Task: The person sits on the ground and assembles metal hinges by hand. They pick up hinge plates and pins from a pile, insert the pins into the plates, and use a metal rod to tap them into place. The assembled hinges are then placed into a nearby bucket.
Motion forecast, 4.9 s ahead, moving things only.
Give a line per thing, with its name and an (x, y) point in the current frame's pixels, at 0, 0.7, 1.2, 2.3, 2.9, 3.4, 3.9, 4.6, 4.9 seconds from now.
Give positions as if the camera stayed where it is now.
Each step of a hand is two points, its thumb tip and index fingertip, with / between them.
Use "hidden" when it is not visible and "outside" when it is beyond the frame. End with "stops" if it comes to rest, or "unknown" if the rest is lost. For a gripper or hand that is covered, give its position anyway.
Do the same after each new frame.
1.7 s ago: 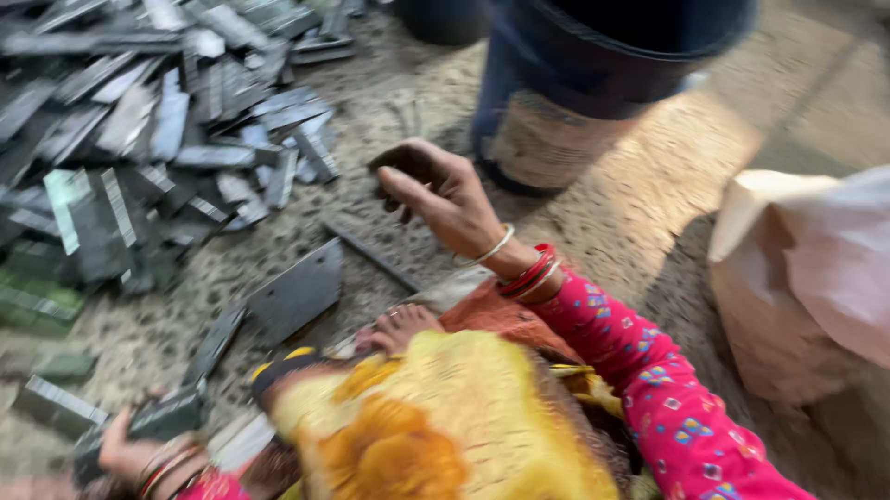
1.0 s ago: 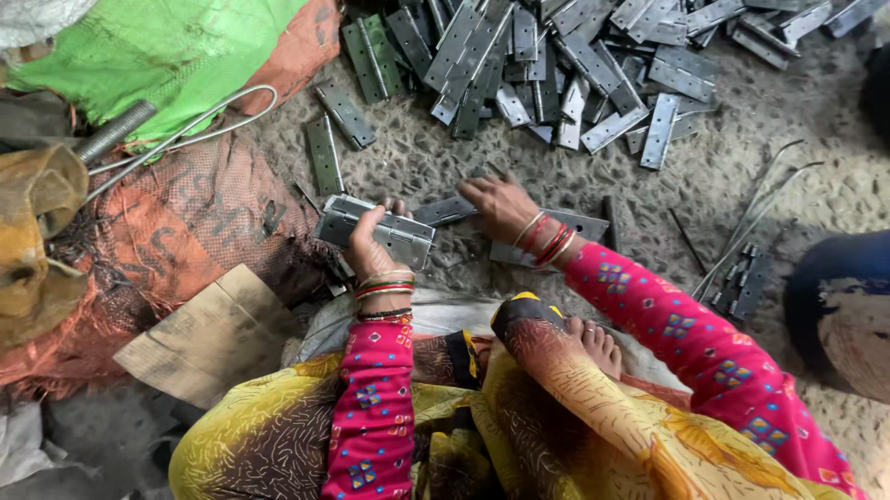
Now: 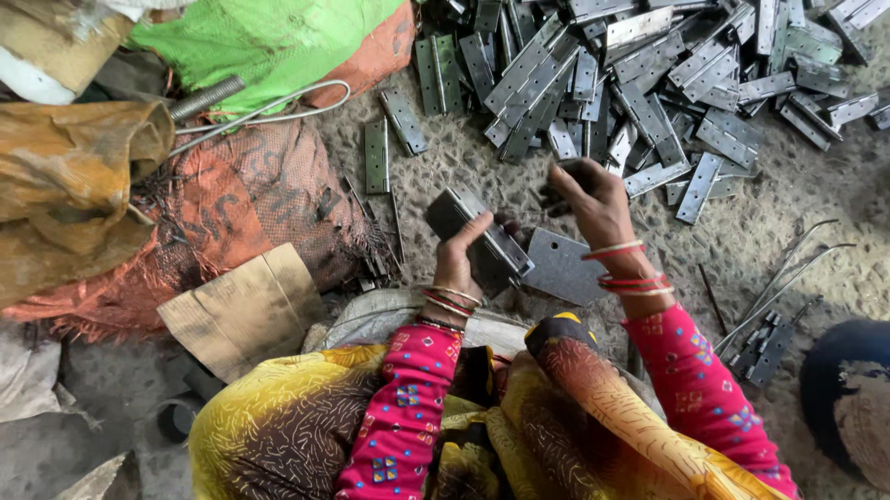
stack of steel hinges: (477, 239) (581, 250) (580, 256) (568, 252) (568, 249) (565, 246) (543, 243) (814, 252) outside
thick metal rod: (635, 282) (631, 273) (832, 249) (624, 252) (654, 234) (620, 240) (642, 282) stops
left hand: (485, 214)/(489, 210) (599, 251)/(583, 221) (587, 265)/(578, 232) (580, 258)/(572, 229) (578, 257)/(571, 231) (576, 252)/(567, 229) (545, 238)/(547, 230) (582, 229)/(594, 222) (544, 225)/(548, 215)
right hand: (555, 175)/(548, 178) (621, 307)/(645, 306) (799, 302)/(793, 297) (649, 305)/(660, 279) (663, 298)/(673, 273) (631, 289)/(641, 273) (618, 303)/(623, 290) (833, 306)/(784, 275) outside

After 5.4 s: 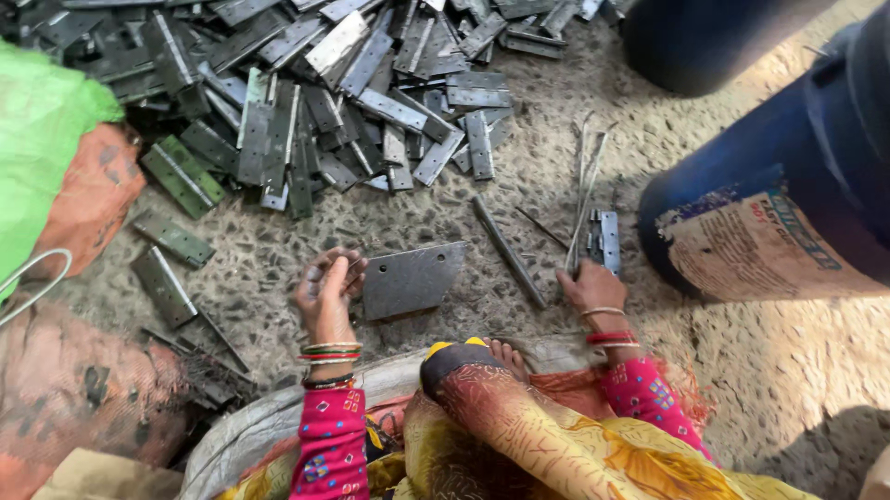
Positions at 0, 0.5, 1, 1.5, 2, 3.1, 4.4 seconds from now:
long two-pronged wire hook: (583, 201) (583, 209) (305, 209) (278, 274) (254, 219) (439, 237) (506, 216)
greenish steel hinge: (164, 286) (164, 286) (164, 286) (164, 286) (263, 250) (320, 253) (320, 253)
folded grey steel hinge: (172, 239) (172, 239) (172, 239) (172, 239) (172, 239) (172, 239) (277, 226)
left hand: (340, 261)/(339, 251) (348, 260)/(348, 252) (292, 265)/(288, 252) (254, 266)/(249, 254) (274, 262)/(268, 251) (343, 305)/(344, 306) (258, 246)/(239, 223)
right hand: (559, 272)/(581, 271) (580, 242)/(581, 246) (408, 264)/(391, 238) (405, 260)/(376, 255) (373, 246)/(370, 240) (495, 297)/(497, 251) (527, 291)/(546, 255)

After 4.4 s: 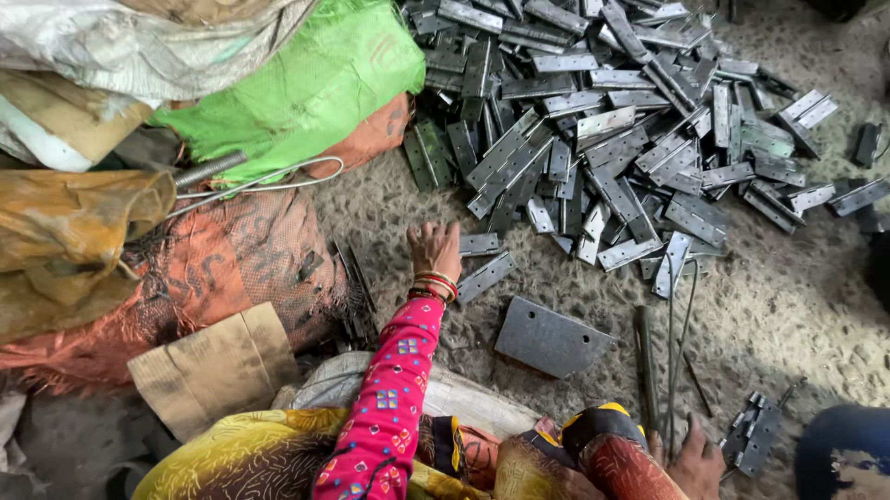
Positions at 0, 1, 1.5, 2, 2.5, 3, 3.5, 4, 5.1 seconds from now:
long two-pronged wire hook: (679, 354) (701, 405) (701, 405) (701, 405) (701, 405) (701, 405) (714, 367) (682, 291) (587, 161)
greenish steel hinge: (485, 276) (607, 353) outside hidden hidden hidden hidden hidden hidden
folded grey steel hinge: (473, 244) (527, 314) (527, 314) (527, 314) (527, 314) (524, 319) (504, 307) stops
left hand: (453, 251)/(454, 227) (614, 372)/(612, 355) unknown
right hand: (654, 436)/(697, 415) (680, 421)/(663, 419) unknown

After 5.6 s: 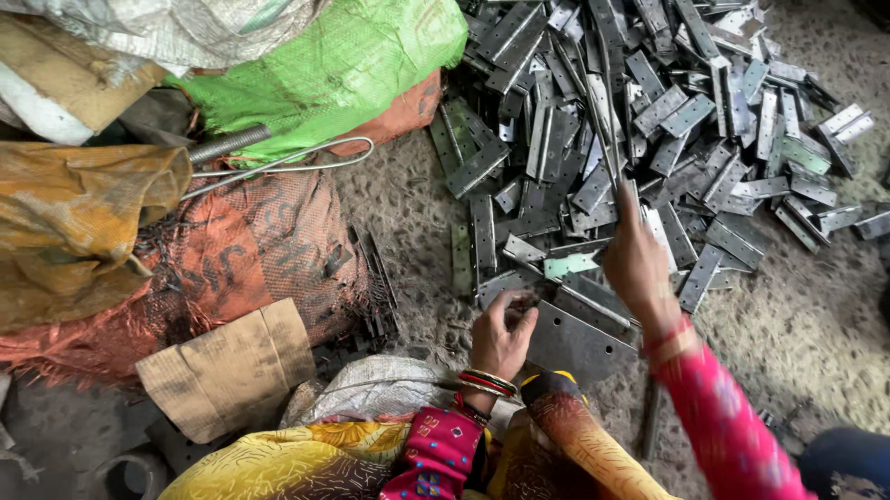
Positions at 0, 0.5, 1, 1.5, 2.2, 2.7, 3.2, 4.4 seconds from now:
long two-pronged wire hook: (598, 111) (563, 94) (594, 275) (651, 129) (666, 300) (711, 219) (717, 399) (635, 319)
right hand: (626, 235)/(627, 181) (575, 194)/(575, 149) (632, 392)/(633, 337) (632, 198)/(656, 154) (659, 396)/(672, 357) (674, 296)/(711, 258) (708, 464)/(732, 417) (633, 425)/(655, 372)

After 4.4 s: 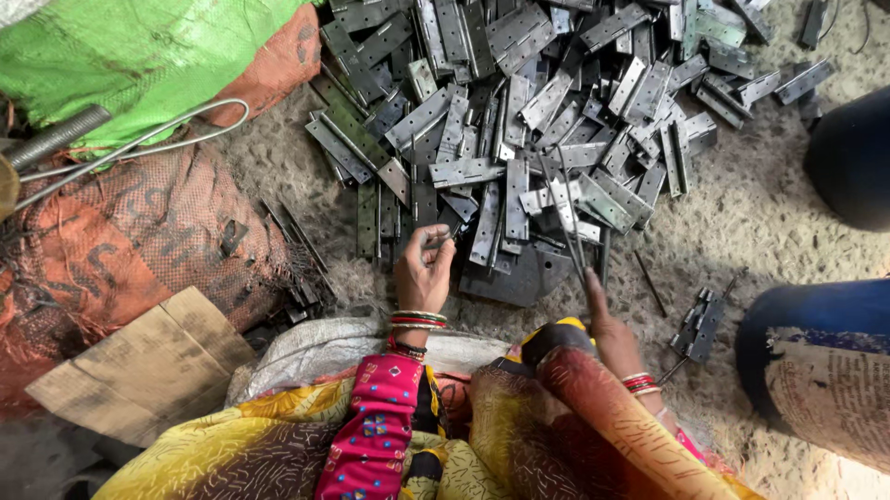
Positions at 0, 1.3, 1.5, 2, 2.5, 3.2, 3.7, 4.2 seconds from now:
long two-pronged wire hook: (567, 222) (647, 221) stops
dark green hinge leaf: hidden (686, 292) (699, 318) (727, 299) (713, 304) stops
left hand: (451, 239)/(445, 229) (456, 233)/(452, 223) (454, 232)/(448, 221) (449, 236)/(443, 225) (455, 239)/(449, 228) (436, 237)/(464, 236) (439, 233)/(443, 227) (444, 237)/(447, 229)
right hand: (585, 324)/(595, 269) (720, 293)/(725, 281) (753, 311)/(750, 304) (731, 317)/(751, 304) (507, 214)/(536, 194) (523, 217)/(525, 210) (542, 220)/(535, 212) (514, 225)/(523, 227)

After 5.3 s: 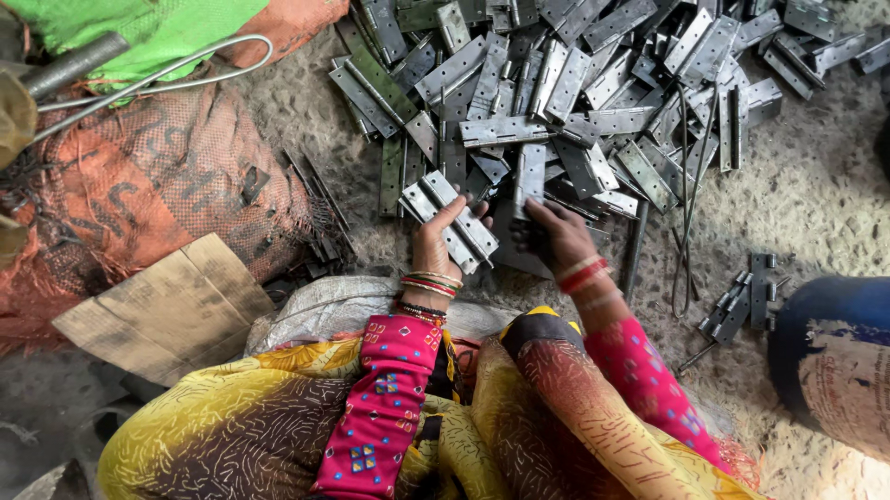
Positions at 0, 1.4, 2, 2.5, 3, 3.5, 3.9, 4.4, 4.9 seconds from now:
stack of open steel hinges: (449, 222) (434, 222) (441, 224) (474, 230) (472, 232) (478, 233) (474, 232) (482, 232) (474, 233)
dark steel hinge: (530, 181) (709, 197) (561, 238) hidden hidden hidden hidden hidden hidden
open steel hinge: (587, 167) (587, 167) (587, 167) (585, 166) (597, 201) hidden hidden hidden hidden
left hand: (458, 199)/(458, 191) (445, 203)/(448, 197) (453, 202)/(455, 196) (480, 209)/(496, 203) (476, 208)/(485, 200) (478, 218)/(492, 208) (475, 212)/(487, 205) (479, 209)/(488, 205) (460, 204)/(490, 196)
right hand: (530, 200)/(518, 201) (636, 246)/(685, 213) (571, 255)/(575, 239) (587, 174)/(612, 169) (620, 212)/(619, 215) (549, 184)/(538, 194) (589, 210)/(586, 217) (530, 228)/(538, 211) (563, 193)/(573, 186)

